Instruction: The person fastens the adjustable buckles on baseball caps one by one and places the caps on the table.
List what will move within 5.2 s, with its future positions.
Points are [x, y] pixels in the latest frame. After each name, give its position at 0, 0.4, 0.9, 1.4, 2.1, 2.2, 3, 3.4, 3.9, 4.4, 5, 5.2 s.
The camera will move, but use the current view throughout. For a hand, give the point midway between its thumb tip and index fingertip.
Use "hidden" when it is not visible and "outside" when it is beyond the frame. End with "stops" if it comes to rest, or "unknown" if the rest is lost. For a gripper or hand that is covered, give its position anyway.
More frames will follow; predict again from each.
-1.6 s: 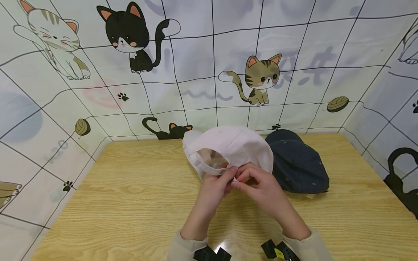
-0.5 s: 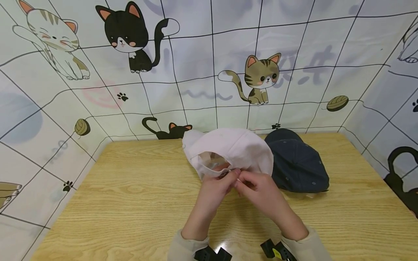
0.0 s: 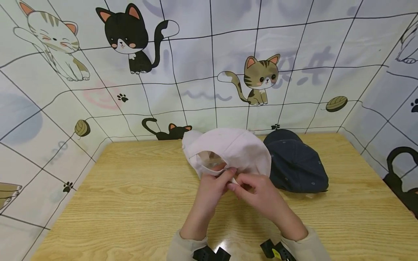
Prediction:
left hand: [239, 168] [238, 168] [239, 172] [238, 170] [237, 176] [237, 176] [232, 175] [235, 173] [234, 165] [232, 165] [231, 164] [235, 165]
right hand: [239, 191] [238, 188] [236, 185] [237, 188] [238, 181] [239, 182] [237, 187] [237, 183] [237, 180] stops

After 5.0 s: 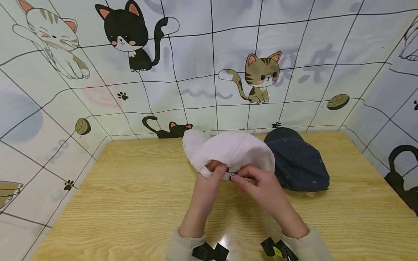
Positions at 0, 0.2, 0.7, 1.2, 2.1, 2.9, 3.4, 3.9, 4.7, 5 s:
pale pink COLORADO baseball cap: [235, 152] [235, 152] [236, 152] [235, 153] [234, 151] [215, 145] [223, 148] [231, 157] [234, 151] [217, 155]
left hand: [232, 162] [236, 163] [244, 172] [246, 173] [231, 156] [202, 146] [225, 161] [225, 173] [196, 147] [188, 147]
right hand: [238, 180] [239, 179] [242, 177] [246, 179] [246, 174] [258, 163] [264, 158] [274, 160] [266, 154] [245, 156]

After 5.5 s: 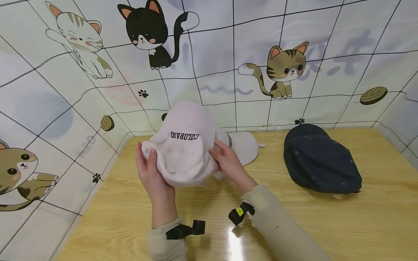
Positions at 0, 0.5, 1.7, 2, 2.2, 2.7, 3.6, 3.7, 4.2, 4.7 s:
pale pink COLORADO baseball cap: [184, 145] [169, 156] [192, 166] [187, 169] stops
white baseball cap: [236, 147] [236, 147] [236, 152] [242, 154] [245, 155] [252, 150] [249, 157] [247, 159] [239, 161] [246, 160]
left hand: [148, 146] [136, 155] [176, 154] [208, 150] [217, 152] [248, 171] [244, 169] [243, 167] [232, 163] [231, 162]
right hand: [213, 144] [194, 152] [214, 165] [227, 167] [235, 164] [262, 157] [269, 159] [266, 159] [266, 159] [273, 157]

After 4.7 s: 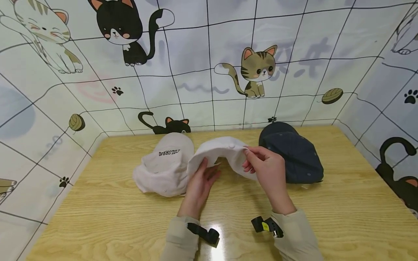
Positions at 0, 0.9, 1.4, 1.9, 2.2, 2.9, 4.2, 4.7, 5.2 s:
white baseball cap: [221, 154] [220, 165] [217, 162] [220, 155] [222, 154] [210, 151] [214, 139] [214, 134] [210, 135]
left hand: [209, 159] [206, 162] [204, 158] [199, 156] [206, 158] [188, 149] [240, 187] [230, 172] [224, 162]
right hand: [247, 152] [241, 151] [230, 154] [225, 155] [228, 156] [228, 180] [237, 156] [238, 153] [230, 158]

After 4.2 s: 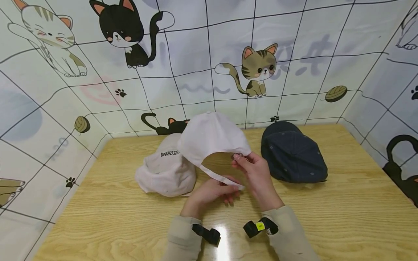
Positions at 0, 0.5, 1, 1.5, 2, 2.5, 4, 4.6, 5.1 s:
white baseball cap: [215, 139] [215, 134] [211, 134] [209, 136] [211, 134] [209, 135] [208, 134] stops
left hand: [241, 187] [231, 171] [225, 162] [229, 165] [223, 163] [224, 164] [223, 164] [222, 162] [222, 160]
right hand: [238, 155] [240, 153] [231, 157] [228, 159] [230, 157] [229, 158] [234, 155] [227, 156] [228, 156]

